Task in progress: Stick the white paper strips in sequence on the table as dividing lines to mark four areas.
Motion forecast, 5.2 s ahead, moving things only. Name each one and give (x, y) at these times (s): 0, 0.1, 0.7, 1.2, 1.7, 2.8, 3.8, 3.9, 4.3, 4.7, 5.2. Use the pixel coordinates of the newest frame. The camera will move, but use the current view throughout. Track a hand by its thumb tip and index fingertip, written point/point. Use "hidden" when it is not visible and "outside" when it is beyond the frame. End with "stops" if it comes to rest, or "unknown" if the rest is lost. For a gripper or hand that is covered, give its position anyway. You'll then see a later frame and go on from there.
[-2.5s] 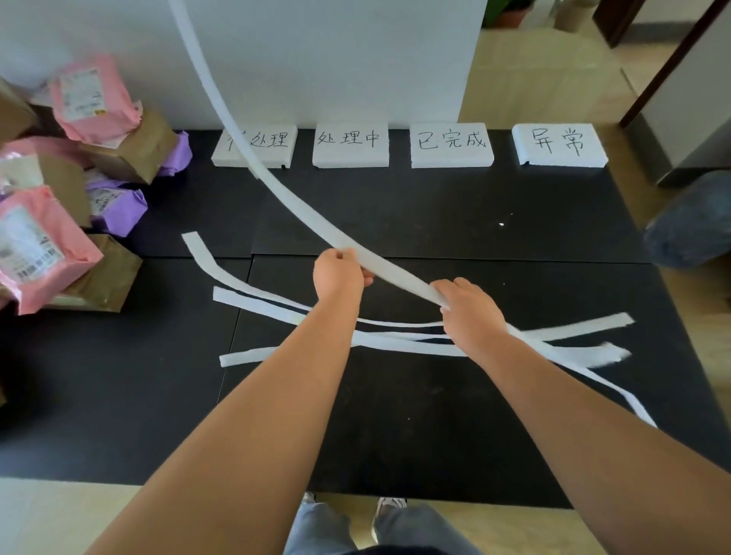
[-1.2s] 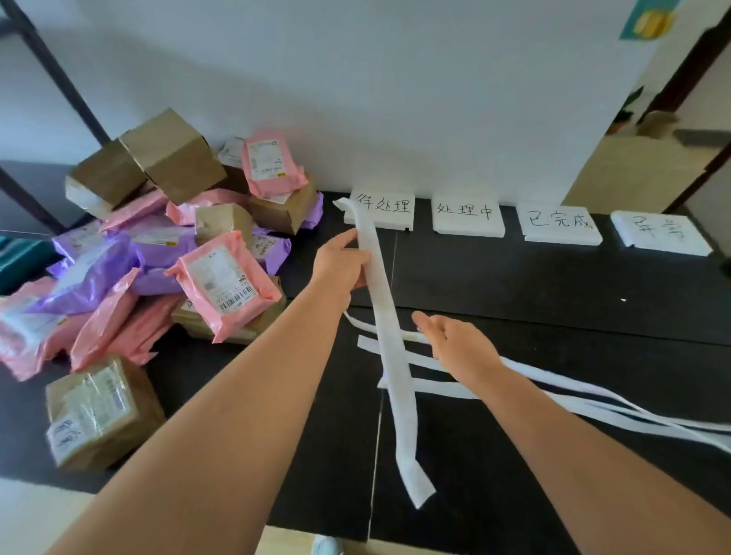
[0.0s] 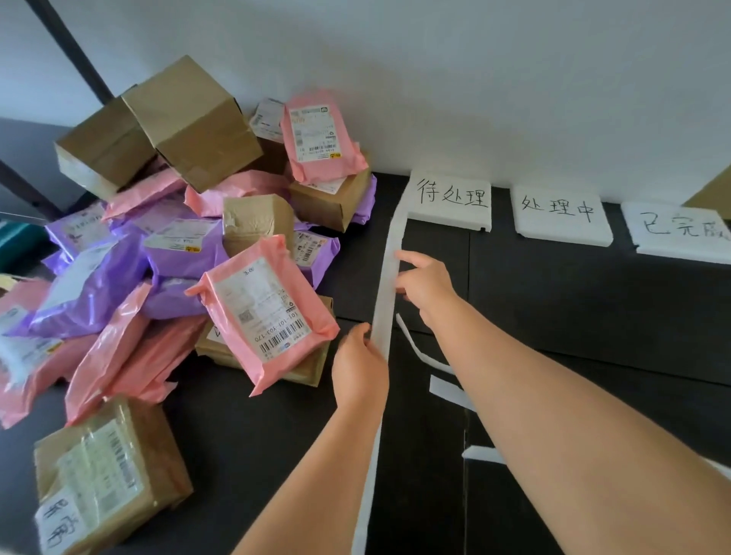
white paper strip: (380, 343) (378, 340) (377, 326) (379, 320) (383, 320) (378, 332) (366, 364) (365, 364) (366, 365) (365, 363) (366, 357)
left hand: (367, 338)/(361, 317) (363, 342)/(352, 314) (362, 351)/(354, 314) (363, 356)/(361, 313) (369, 358)/(367, 320) (355, 380)/(365, 333) (323, 520)/(329, 468) (317, 535)/(326, 483) (315, 551)/(325, 496) outside/(324, 497) (373, 518)/(384, 470)
right hand: (400, 288)/(394, 251) (394, 288)/(386, 254) (387, 283)/(373, 258) (388, 254)/(391, 235) (380, 251)/(383, 227) (399, 272)/(393, 248) (344, 502)/(354, 463) (334, 521)/(346, 479) (354, 496)/(344, 441) (361, 523)/(337, 467) (473, 526)/(467, 483)

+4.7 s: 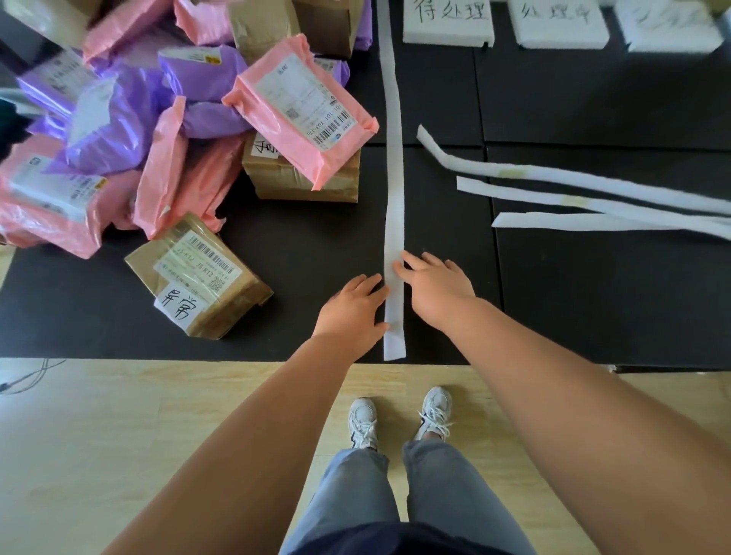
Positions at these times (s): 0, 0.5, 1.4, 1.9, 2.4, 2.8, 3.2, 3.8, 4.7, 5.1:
white paper strip: (611, 185) (611, 185) (689, 197) (725, 156) outside outside outside outside (712, 134) (661, 145)
long white paper strip: (634, 211) (634, 211) (634, 211) (678, 181) (716, 144) (708, 153) (708, 153) (708, 153) (581, 258) (614, 215)
white paper strip: (594, 222) (594, 222) (594, 222) (689, 149) outside outside stops
left hand: (388, 316)/(388, 277) (441, 263)/(441, 234) (609, 219)/(575, 206) (673, 163)/(644, 141) (689, 116)/(670, 128) (730, 65)/(724, 64) outside outside outside (689, 59)/(688, 53)
right hand: (424, 285)/(394, 255) (520, 251)/(510, 229) (706, 197)/(694, 178) outside/(729, 160) outside outside outside outside (705, 196)/(688, 187) outside

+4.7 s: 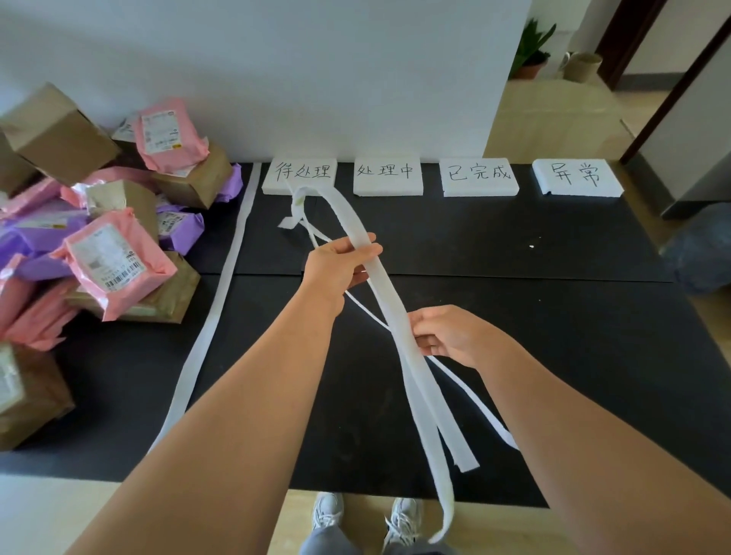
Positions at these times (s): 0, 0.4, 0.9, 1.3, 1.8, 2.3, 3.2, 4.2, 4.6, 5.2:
white paper strip: (383, 286) (356, 292) (328, 315) (344, 317) (367, 309) (354, 306) (323, 276) (335, 277) (339, 281) (336, 267)
long white paper strip: (413, 372) (468, 326) (509, 343) stops
white paper strip: (377, 319) (377, 319) (377, 319) (388, 306) (486, 305) (503, 305) stops
left hand: (378, 250)/(375, 239) (340, 236)/(346, 230) (325, 278)/(325, 268) (334, 290)/(336, 278) (357, 279)/(364, 265) (354, 282)/(369, 279) (313, 282)/(315, 277) (326, 302)/(326, 301) (322, 267)/(318, 266) (330, 258)/(333, 239)
right hand: (401, 333)/(399, 323) (466, 290)/(461, 285) (422, 325)/(422, 306) (412, 331)/(414, 322) (492, 325)/(499, 313) (392, 209)/(384, 216) (332, 215)/(339, 197) (339, 229)/(336, 210) (341, 225)/(339, 211) (340, 213)/(339, 200)

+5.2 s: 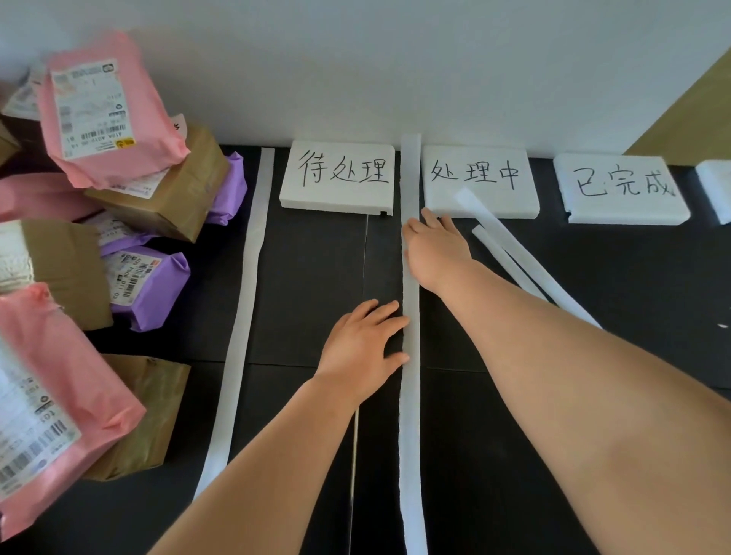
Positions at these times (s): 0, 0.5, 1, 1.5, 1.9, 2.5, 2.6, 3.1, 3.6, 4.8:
white paper strip: (411, 349) (412, 350) (412, 368) (412, 431) (417, 443) (413, 461) (415, 459) (415, 457) (414, 459) (404, 446)
left hand: (408, 346)/(409, 305) (409, 346)/(410, 305) (415, 411)/(417, 369) (408, 515)/(417, 462) outside/(405, 517) outside outside outside outside outside
right hand: (410, 249)/(406, 222) (416, 253)/(407, 218) (430, 284)/(410, 241) (456, 400)/(454, 367) (429, 537)/(436, 494) outside outside outside outside outside

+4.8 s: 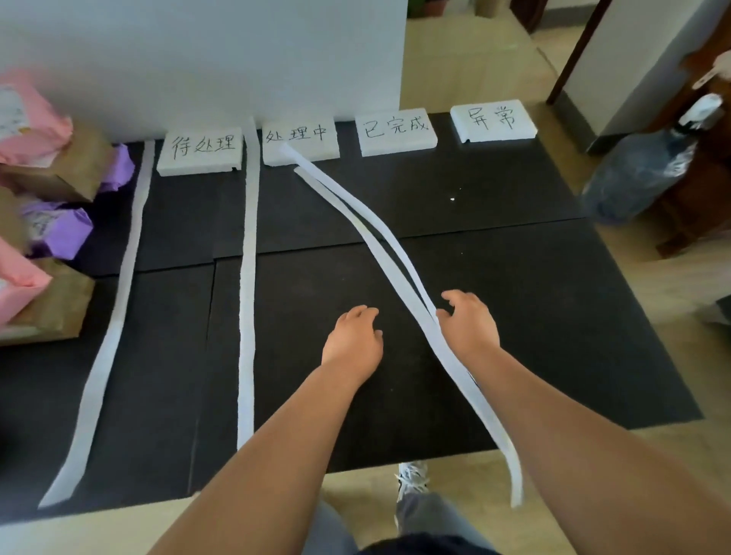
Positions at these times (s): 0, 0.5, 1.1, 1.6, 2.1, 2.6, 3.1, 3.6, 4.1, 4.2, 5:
long white paper strip: (413, 303) (413, 303) (421, 298) (436, 280) (447, 281) (459, 268) (422, 231) (402, 224) (390, 269) (385, 271) (360, 267)
white paper strip: (413, 278) (416, 279) (413, 274) (501, 240) (497, 257) (499, 247) stops
left hand: (376, 328)/(374, 304) (384, 287)/(373, 269) (413, 281)/(407, 280) (423, 259)/(418, 256) (433, 253)/(425, 248) (431, 227)/(428, 230) (421, 228)/(412, 226) (396, 215)/(388, 208) (379, 252)/(373, 243) (373, 253)/(368, 246) (351, 256)/(350, 253)
right hand: (443, 308)/(446, 289) (438, 305)/(435, 288) (438, 296)/(432, 290) (515, 244)/(515, 236) (519, 278)/(514, 271) (455, 280)/(466, 256) (457, 259)/(451, 258) (441, 284)/(435, 275) (406, 293)/(403, 288) (399, 292)/(396, 288) (355, 198)/(355, 181)

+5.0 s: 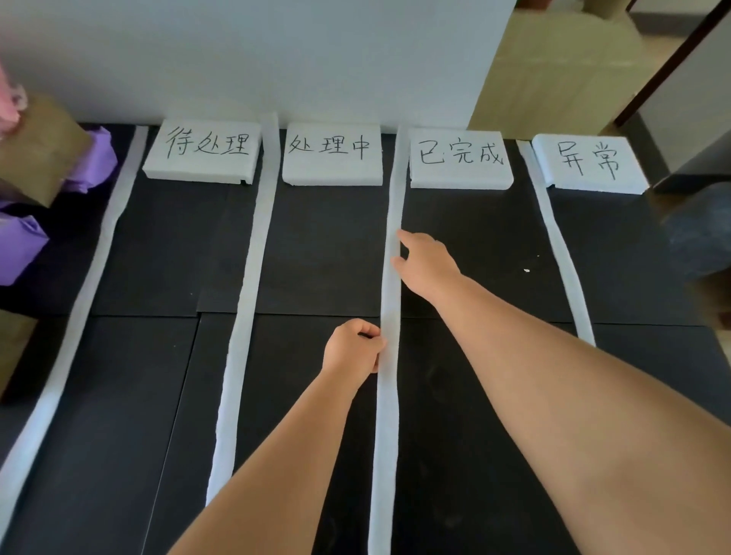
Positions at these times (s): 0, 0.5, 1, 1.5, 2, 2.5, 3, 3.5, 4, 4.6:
long white paper strip: (389, 349) (397, 333) (400, 322) (399, 326) (402, 339) (401, 377) (408, 415) (411, 426) (408, 448) (405, 492)
left hand: (380, 335)/(378, 329) (391, 333)/(389, 328) (399, 307)/(394, 266) (397, 307)/(394, 268) (407, 352)/(406, 317) (409, 427)/(411, 382) (408, 516)/(410, 465) outside/(409, 479) outside outside
right hand: (397, 254)/(400, 226) (396, 248)/(389, 219) (396, 231)/(393, 204) (405, 234)/(399, 218) (412, 255)/(397, 226) (424, 326)/(398, 293) (440, 428)/(407, 384) (444, 460)/(410, 409) outside/(411, 491) outside

